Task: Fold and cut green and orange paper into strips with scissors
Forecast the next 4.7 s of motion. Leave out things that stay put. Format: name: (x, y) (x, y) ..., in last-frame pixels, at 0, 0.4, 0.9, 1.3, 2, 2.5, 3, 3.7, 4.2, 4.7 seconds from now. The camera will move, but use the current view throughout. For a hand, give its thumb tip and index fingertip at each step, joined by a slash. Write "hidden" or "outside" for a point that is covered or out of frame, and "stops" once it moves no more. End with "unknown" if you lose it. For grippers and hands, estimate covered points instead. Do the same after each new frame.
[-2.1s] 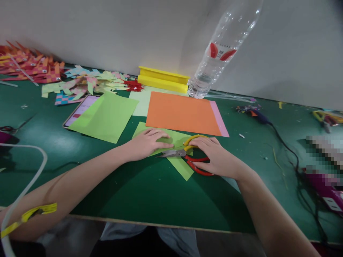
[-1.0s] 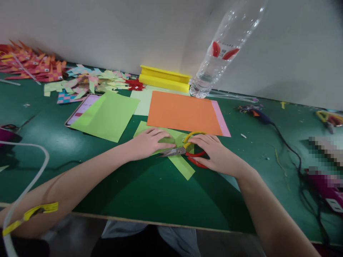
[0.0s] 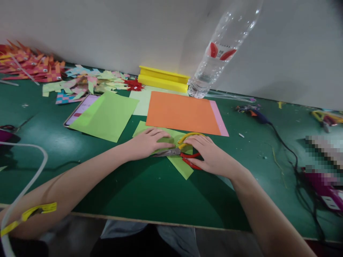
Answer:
scissors with red and yellow handles: (183, 151) (183, 152) (182, 152) (181, 153) (177, 157) (202, 140) (212, 127) (212, 131) stops
left hand: (159, 147)/(173, 146) (159, 147)/(173, 146) (160, 147)/(173, 146) (160, 147)/(172, 146) (159, 145)/(171, 146) (159, 146)/(172, 143) (166, 155)/(171, 138) (164, 151)/(170, 137) (164, 145)/(170, 139) (166, 161)/(172, 152)
right hand: (188, 159)/(182, 146) (188, 159)/(181, 147) (186, 160)/(181, 147) (186, 160)/(180, 148) (184, 163)/(178, 151) (204, 148)/(202, 134) (212, 134)/(221, 124) (187, 159)/(178, 147) (183, 155)/(179, 136) (175, 151)/(173, 135)

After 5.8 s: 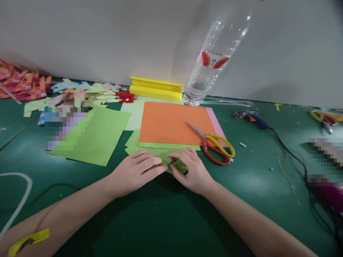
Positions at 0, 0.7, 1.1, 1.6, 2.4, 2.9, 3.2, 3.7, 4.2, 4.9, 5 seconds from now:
long green paper strip: (164, 161) (165, 161) (161, 161) (161, 158) (169, 167) (166, 170) (166, 168) (177, 183) (172, 173) (170, 176) (169, 176)
left hand: (157, 169)/(165, 167) (157, 166)/(162, 158) (159, 169)/(161, 155) (158, 166)/(152, 158) (167, 177)/(160, 174) (161, 170)/(160, 171) (160, 169)/(163, 169) (160, 170)/(161, 171) (165, 178)/(167, 163) (162, 179)/(161, 167) (161, 177)/(160, 167)
right hand: (172, 166)/(169, 160) (178, 158)/(173, 158) (179, 157)/(175, 154) (178, 155)/(181, 155) (168, 173)/(166, 154) (169, 174)/(165, 160) (169, 171)/(171, 171) (176, 173)/(183, 176) (168, 169)/(169, 162) (167, 175)/(166, 171) (170, 177)/(166, 171)

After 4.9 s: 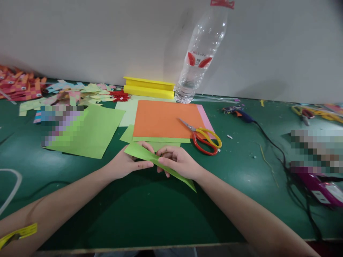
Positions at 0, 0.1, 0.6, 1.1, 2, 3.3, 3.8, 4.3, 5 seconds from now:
long green paper strip: (160, 162) (159, 161) (159, 166) (162, 169) (162, 169) (173, 176) (170, 170) (172, 171) (173, 171)
left hand: (153, 164)/(152, 155) (152, 163)/(151, 155) (154, 161)/(153, 154) (149, 150)/(152, 145) (153, 156)/(154, 148) (155, 156)/(154, 154) (151, 151)/(149, 148) stops
right hand: (157, 161)/(157, 158) (159, 161)/(157, 159) (156, 169)/(156, 163) (156, 171)/(158, 162) (154, 169)/(157, 165) (155, 176)/(153, 163) (155, 163)/(157, 167) stops

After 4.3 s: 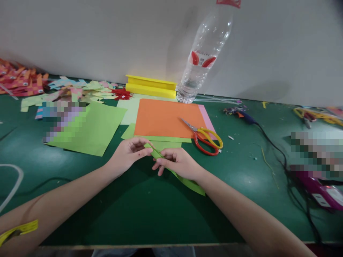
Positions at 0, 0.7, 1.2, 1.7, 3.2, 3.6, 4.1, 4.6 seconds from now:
long green paper strip: (174, 170) (174, 171) (175, 181) (172, 184) (173, 186) (175, 189) (173, 187) (170, 181)
left hand: (153, 150)/(152, 147) (152, 150)/(151, 147) (154, 151)/(151, 150) (156, 155)/(152, 154) (156, 155)/(156, 156) (153, 152)/(153, 157) (154, 151)/(153, 156) (153, 147)/(151, 153)
right hand: (156, 161)/(157, 166) (156, 159)/(156, 165) (155, 168)/(160, 162) (153, 172)/(161, 172) (155, 162)/(161, 165) (155, 162)/(162, 165) (155, 164)/(161, 165) (155, 164)/(159, 167)

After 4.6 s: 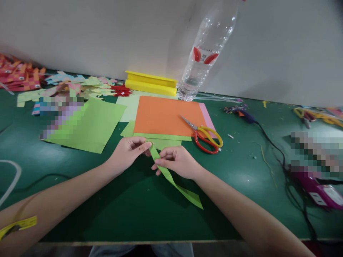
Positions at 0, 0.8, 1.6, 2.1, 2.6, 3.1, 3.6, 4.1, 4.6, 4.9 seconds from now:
long green paper strip: (170, 178) (169, 177) (171, 186) (172, 187) (170, 180) (167, 176) (162, 170) stops
left hand: (152, 144)/(151, 150) (152, 144)/(149, 150) (157, 155)/(152, 158) (157, 154)/(151, 159) (154, 146)/(150, 159) (149, 140)/(148, 155) (150, 142)/(148, 153) (155, 151)/(148, 159) stops

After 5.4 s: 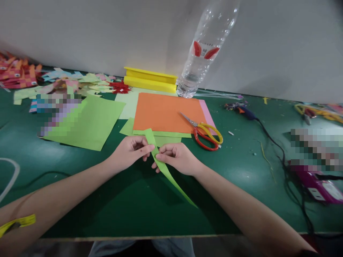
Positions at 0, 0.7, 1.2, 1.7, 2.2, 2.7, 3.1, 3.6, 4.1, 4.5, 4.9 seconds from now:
long green paper strip: (163, 169) (163, 166) (156, 155) (149, 145) (150, 138) (142, 132) (131, 124) (121, 127) (125, 129) stops
left hand: (154, 146)/(145, 153) (154, 146)/(148, 154) (148, 139)/(141, 149) (136, 128)/(133, 138) (152, 142)/(148, 149) (145, 134)/(142, 145) (136, 128)/(134, 140) (156, 150)/(157, 144) (153, 145)/(154, 145) stops
right hand: (155, 157)/(157, 161) (155, 154)/(158, 157) (154, 160)/(161, 159) (154, 160)/(159, 160) (156, 157)/(160, 156) (155, 159)/(157, 151) (157, 149)/(157, 154) (158, 152)/(156, 157) (156, 156)/(153, 152) (156, 153)/(157, 155) (156, 153)/(158, 155)

